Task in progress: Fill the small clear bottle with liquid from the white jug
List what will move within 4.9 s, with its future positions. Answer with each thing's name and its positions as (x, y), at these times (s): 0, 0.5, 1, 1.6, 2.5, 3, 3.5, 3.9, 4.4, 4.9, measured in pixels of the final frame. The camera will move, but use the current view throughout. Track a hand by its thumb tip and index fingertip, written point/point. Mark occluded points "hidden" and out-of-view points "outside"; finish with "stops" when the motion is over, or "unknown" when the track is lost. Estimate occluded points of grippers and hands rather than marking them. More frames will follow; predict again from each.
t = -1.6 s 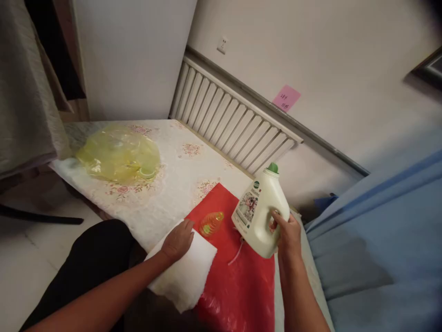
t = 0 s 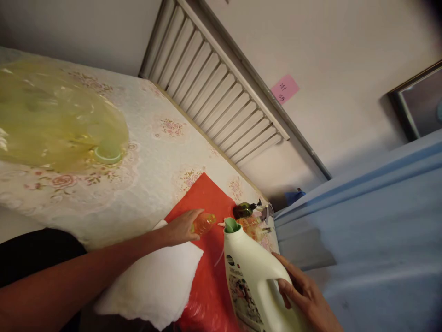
white detergent jug with green spout: (260, 281) (262, 282) (266, 282) (268, 279) (271, 277) stops
right hand: (278, 276)/(270, 255) (275, 270)/(268, 248) (271, 259)/(263, 241) (271, 254)/(264, 237) (272, 251)/(267, 235) (272, 249)/(265, 233) stops

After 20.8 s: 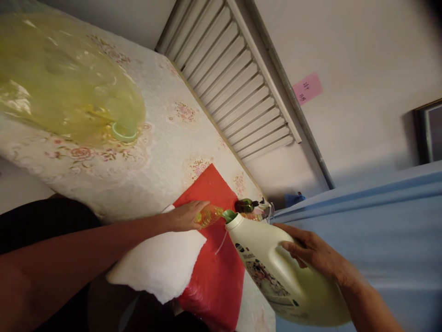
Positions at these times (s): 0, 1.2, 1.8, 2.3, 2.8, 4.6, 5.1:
white detergent jug with green spout: (283, 269) (283, 270) (283, 270) (269, 267) (254, 198) (219, 201) (219, 201)
small clear yellowish bottle: (209, 216) (209, 215) (209, 215) (209, 215) (207, 215) (215, 271) (217, 284)
gray spray head with dip tube: (222, 243) (222, 243) (222, 243) (222, 243) (222, 243) (222, 243) (244, 235)
left hand: (202, 226)/(210, 204) (202, 226)/(210, 204) (201, 226)/(211, 204) (200, 226)/(211, 203) (200, 225)/(209, 203) (202, 285)/(221, 254) (214, 298)/(222, 267)
right hand: (281, 242)/(272, 227) (281, 241)/(271, 226) (280, 241)/(271, 226) (281, 250)/(271, 243) (276, 207)/(271, 208) (234, 224)/(238, 212) unknown

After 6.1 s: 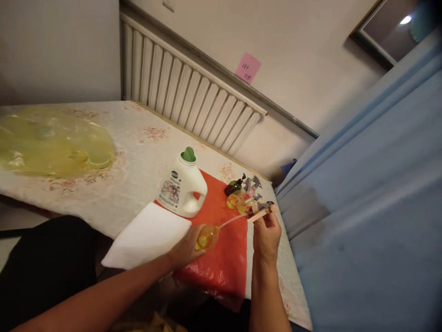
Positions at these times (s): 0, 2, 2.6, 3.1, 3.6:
gray spray head with dip tube: (258, 211) (219, 225) stops
right hand: (255, 210)/(256, 206) (211, 229)/(215, 222) (212, 232)/(214, 226) stops

